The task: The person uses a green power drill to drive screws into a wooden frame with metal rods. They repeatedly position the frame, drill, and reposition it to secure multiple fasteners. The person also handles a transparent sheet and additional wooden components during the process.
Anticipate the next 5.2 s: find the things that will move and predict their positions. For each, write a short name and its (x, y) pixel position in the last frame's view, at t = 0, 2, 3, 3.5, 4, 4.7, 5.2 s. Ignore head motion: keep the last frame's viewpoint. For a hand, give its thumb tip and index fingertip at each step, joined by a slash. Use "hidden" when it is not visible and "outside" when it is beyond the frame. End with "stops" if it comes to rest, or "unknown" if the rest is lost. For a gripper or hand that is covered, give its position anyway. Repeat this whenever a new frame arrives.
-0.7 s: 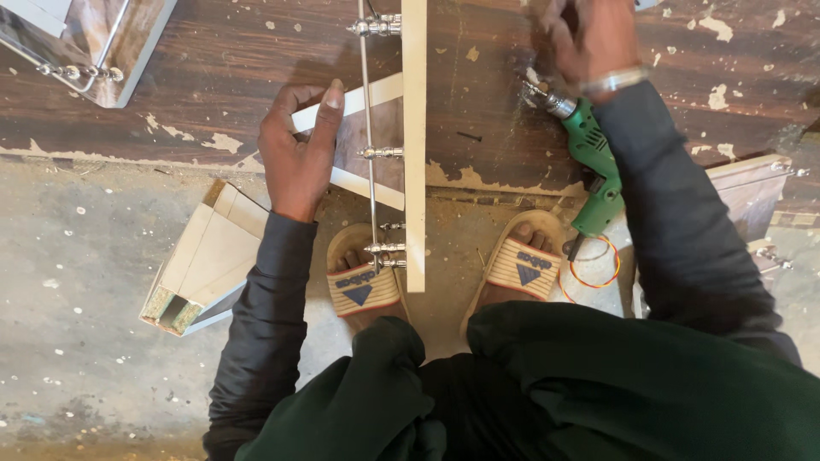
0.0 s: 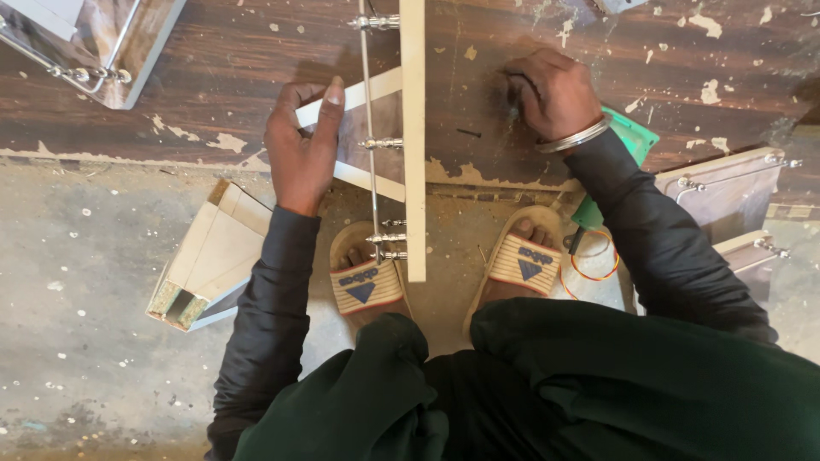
black screw: hidden hidden hidden hidden (508, 93) (507, 86) (504, 68)
left hand: (337, 89)/(328, 95) (333, 94)/(324, 99) (339, 91)/(324, 95) (338, 93)/(324, 96) (338, 91)/(326, 95) (340, 96)/(308, 88) (353, 94)/(311, 85)
right hand: (522, 81)/(509, 64) (600, 2)/(599, 6) (509, 86)/(531, 80) (503, 98)/(518, 83) (511, 102)/(519, 84) (595, 163)/(631, 139) (603, 151)/(621, 123)

